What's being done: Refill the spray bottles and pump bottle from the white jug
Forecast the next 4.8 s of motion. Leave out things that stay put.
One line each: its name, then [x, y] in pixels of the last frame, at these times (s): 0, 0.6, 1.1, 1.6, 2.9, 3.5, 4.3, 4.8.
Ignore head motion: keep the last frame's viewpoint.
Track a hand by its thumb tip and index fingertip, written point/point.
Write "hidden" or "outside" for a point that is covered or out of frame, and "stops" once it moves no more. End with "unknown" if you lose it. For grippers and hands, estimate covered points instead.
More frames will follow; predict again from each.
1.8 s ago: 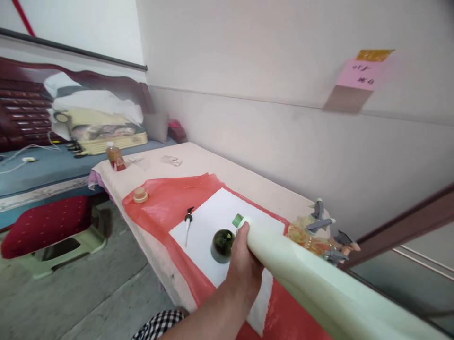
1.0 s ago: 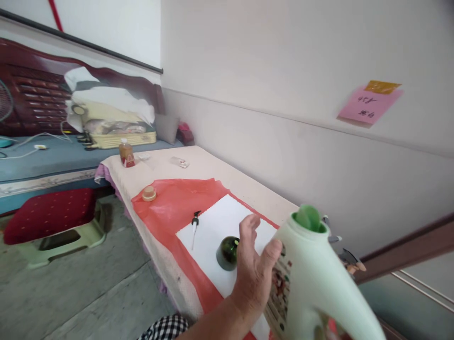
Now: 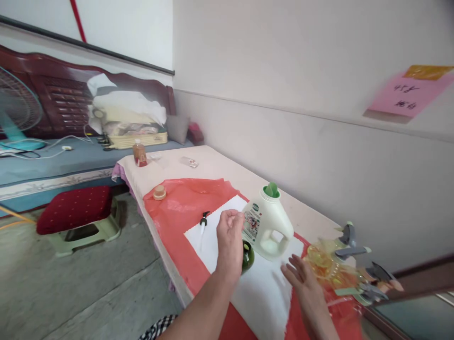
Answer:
dark green pump bottle: [247, 256] [247, 256] [247, 256] [247, 256] [260, 261] [282, 273] [280, 279] [279, 278]
black pump head with tube: [204, 220] [208, 218] [212, 217] [226, 201] [248, 228] [264, 237] [273, 237] [273, 233]
left hand: [239, 213]/[239, 215] [211, 224]/[211, 215] [208, 231]/[210, 222] [236, 207]/[222, 200] [262, 239]/[251, 224] [269, 231]/[273, 233] [272, 231]/[273, 235] [279, 236]/[272, 231]
right hand: [282, 260]/[290, 252] [285, 281]/[279, 270] [282, 284]/[276, 270] [277, 284]/[272, 270] [283, 285]/[278, 261] [305, 299]/[294, 261] [301, 274]/[272, 267] [300, 275]/[271, 265]

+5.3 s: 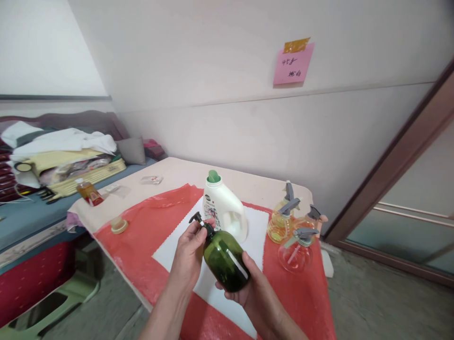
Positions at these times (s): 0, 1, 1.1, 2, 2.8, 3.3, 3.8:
black pump head with tube: [202, 225] [194, 226] [197, 226] [191, 225] [198, 227] [192, 226] [199, 221]
left hand: [207, 227]/[210, 221] [209, 227]/[214, 228] [212, 229]/[217, 230] [206, 226]/[209, 224] [213, 228]/[217, 232] [207, 226]/[211, 230] [208, 225]/[213, 228]
right hand: [241, 248]/[223, 252] [234, 261]/[227, 254] [238, 252]/[221, 262] [242, 250]/[213, 265] [245, 250]/[217, 266] [236, 267]/[227, 247] [236, 262]/[228, 249]

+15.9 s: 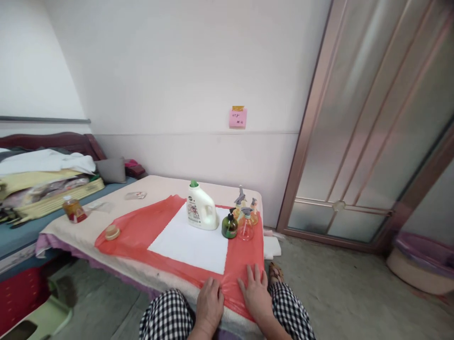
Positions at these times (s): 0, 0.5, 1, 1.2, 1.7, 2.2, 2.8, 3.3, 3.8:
right hand: [241, 279]/[246, 267] [249, 280]/[255, 267] unknown

